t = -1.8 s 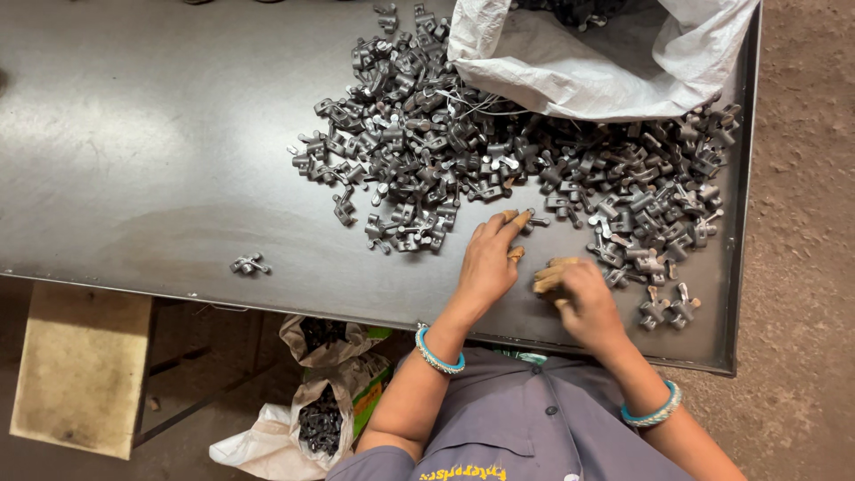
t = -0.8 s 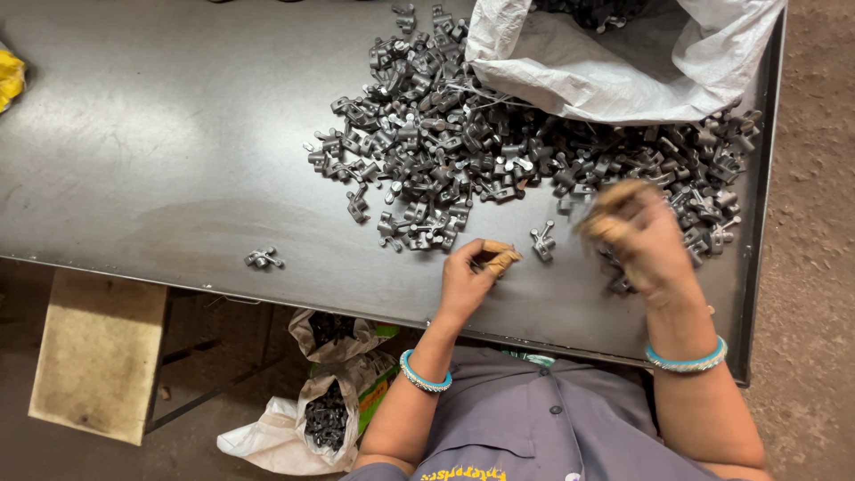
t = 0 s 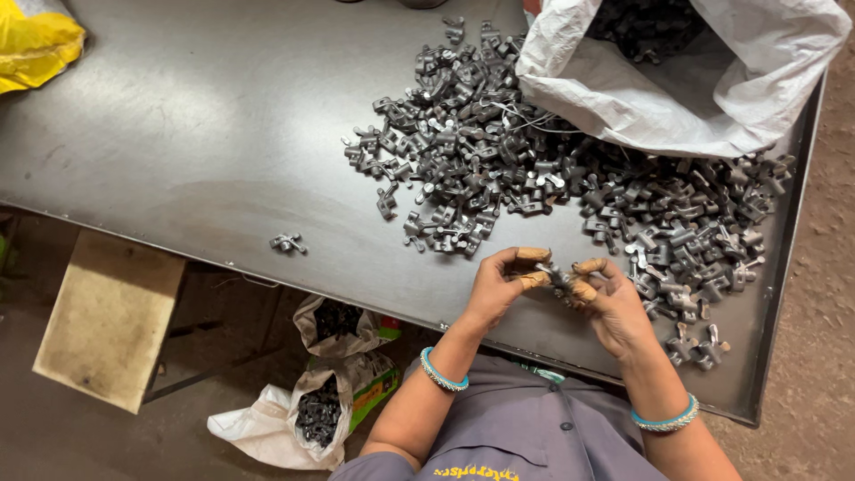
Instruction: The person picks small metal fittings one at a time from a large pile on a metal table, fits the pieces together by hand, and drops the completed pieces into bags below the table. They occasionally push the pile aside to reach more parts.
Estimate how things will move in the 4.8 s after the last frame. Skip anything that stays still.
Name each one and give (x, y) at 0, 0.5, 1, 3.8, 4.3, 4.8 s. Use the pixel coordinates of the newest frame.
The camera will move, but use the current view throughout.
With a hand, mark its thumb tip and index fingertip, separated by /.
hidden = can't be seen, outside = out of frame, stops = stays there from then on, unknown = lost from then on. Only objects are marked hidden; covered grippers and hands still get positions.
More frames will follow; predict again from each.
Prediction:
left hand: (542, 277)/(547, 253) (536, 273)/(535, 251) (418, 242)/(384, 161) (459, 285)/(444, 226) (465, 264)/(449, 222) (455, 258)/(439, 216)
right hand: (576, 281)/(581, 266) (581, 247)/(579, 243) unknown

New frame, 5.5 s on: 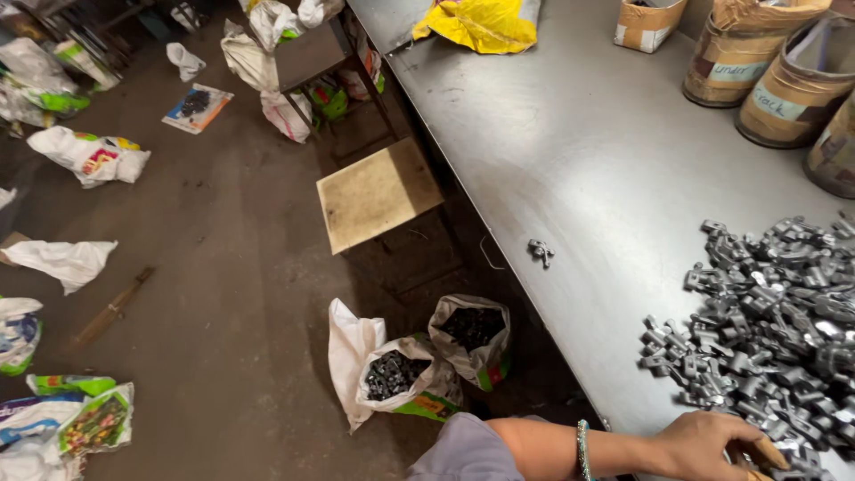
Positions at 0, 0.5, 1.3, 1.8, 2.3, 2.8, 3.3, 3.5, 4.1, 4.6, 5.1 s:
left hand: outside/(778, 464) outside outside outside outside outside outside outside outside outside (736, 476)/(772, 446)
right hand: (703, 455)/(725, 432) outside outside outside outside outside outside outside outside outside outside

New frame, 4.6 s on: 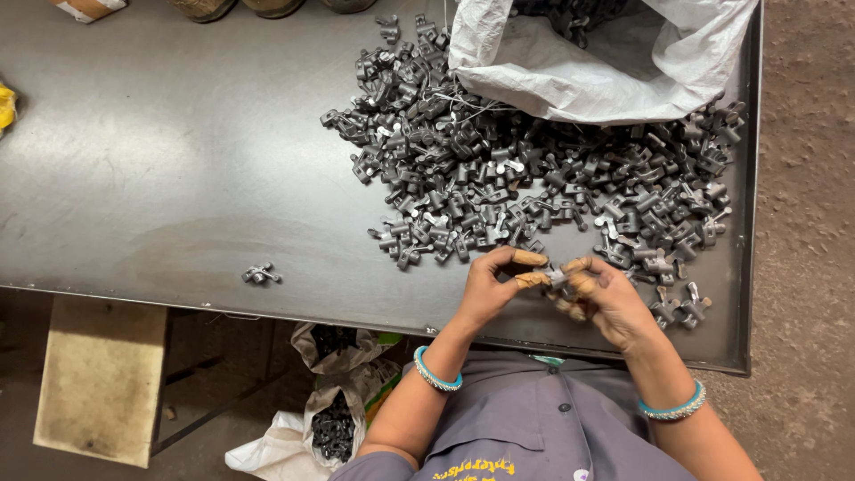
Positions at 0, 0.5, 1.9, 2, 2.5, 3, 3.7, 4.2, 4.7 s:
small metal lever fitting: hidden (529, 258) (595, 20) hidden hidden hidden hidden hidden hidden
small metal lever fitting: hidden hidden (523, 229) (521, 226) (539, 247) (548, 256) (579, 111) hidden hidden
small metal lever fitting: hidden hidden hidden hidden hidden hidden (542, 252) (571, 267) (568, 282)
left hand: (537, 276)/(540, 256) (497, 261)/(489, 224) (520, 281)/(514, 255) (508, 279)/(502, 256) (531, 278)/(511, 243) (528, 258)/(528, 258) (513, 277)/(497, 247) (514, 285)/(510, 259) (523, 280)/(517, 255)
right hand: (574, 273)/(563, 272) (532, 271)/(538, 249) (531, 224)/(547, 196) (518, 243)/(519, 215) (558, 239)/(572, 224) (570, 252)/(561, 243) (579, 237)/(603, 194) (569, 276)/(586, 258) (572, 276)/(566, 261)

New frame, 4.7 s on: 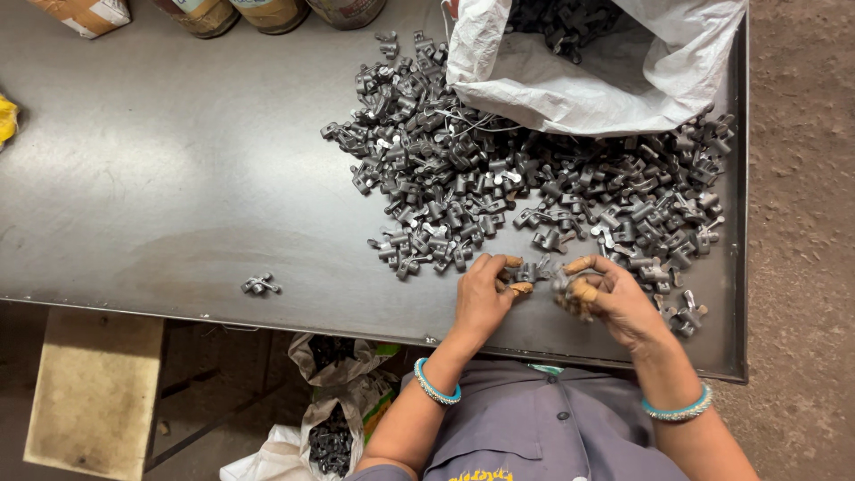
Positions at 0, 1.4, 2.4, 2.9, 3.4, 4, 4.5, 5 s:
small metal lever fitting: (529, 273) (566, 265) (554, 34) hidden hidden hidden hidden hidden
small metal lever fitting: hidden hidden (530, 274) hidden hidden (572, 168) hidden hidden
left hand: (522, 288)/(516, 263) (541, 280)/(542, 256) (537, 196)/(536, 166) (484, 253)/(484, 228) (507, 233)/(512, 225) (455, 262)/(417, 228) (435, 284)/(401, 237) (461, 295)/(428, 250)
right hand: (570, 284)/(564, 269) (590, 259)/(590, 233) (530, 291)/(531, 265) (497, 234)/(487, 217) (480, 211)/(476, 188) (569, 201)/(581, 175) (525, 268)/(545, 242) (525, 285)/(540, 257)

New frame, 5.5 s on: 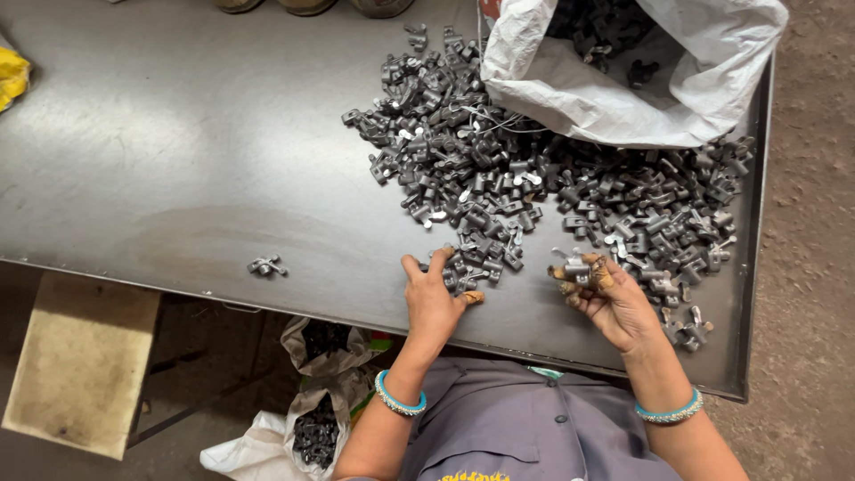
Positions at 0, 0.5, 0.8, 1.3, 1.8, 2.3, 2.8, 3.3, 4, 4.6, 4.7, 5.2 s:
small metal lever fitting: (576, 270) (598, 23) hidden hidden hidden hidden hidden hidden hidden hidden hidden hidden
small metal lever fitting: hidden hidden (525, 257) (552, 268) (601, 277) (574, 298) hidden hidden hidden hidden hidden hidden
small metal lever fitting: hidden hidden hidden hidden hidden hidden hidden hidden (567, 257) (568, 274) (569, 274) (569, 282)
left hand: (479, 296)/(450, 249) (478, 295)/(451, 250) (491, 305)/(466, 263) (505, 319)/(492, 276) (537, 288)/(527, 252) (555, 296)/(565, 283) (550, 238)/(548, 199) (549, 288)/(553, 257) (554, 211)/(554, 168) (546, 278)/(551, 253) (548, 279)/(553, 258) (546, 281)/(550, 261)
right hand: (592, 270)/(585, 261) (513, 278)/(519, 239) (547, 282)/(548, 270) (561, 285)/(564, 268) (616, 288)/(627, 273) (588, 298)/(580, 289) (570, 279)/(583, 249) (592, 291)/(580, 273) (566, 265)/(574, 238) (584, 276)/(581, 261) (588, 277)/(579, 264) (580, 292)/(594, 278)

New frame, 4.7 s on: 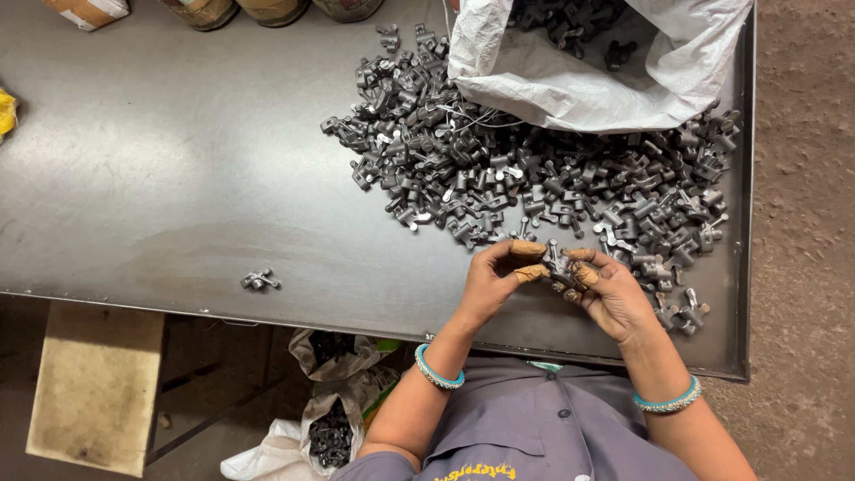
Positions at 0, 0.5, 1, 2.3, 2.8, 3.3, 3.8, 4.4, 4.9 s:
small metal lever fitting: hidden hidden hidden (517, 258) (521, 259) (525, 260) (530, 261) (550, 274) (548, 272)
left hand: (536, 271)/(540, 250) (534, 274)/(537, 253) (527, 272)/(527, 259) (517, 276)/(511, 245) (526, 264)/(532, 236) (507, 265)/(512, 238) (492, 260)/(495, 232) (490, 244)/(531, 262) (490, 241)/(526, 256)
right hand: (577, 266)/(568, 253) (569, 282)/(581, 267) (557, 294)/(574, 257) (567, 271)/(570, 246) (588, 261)/(576, 251) (562, 275)/(563, 267) (529, 283)/(549, 247) (567, 272)/(569, 258) (586, 259)/(569, 265)

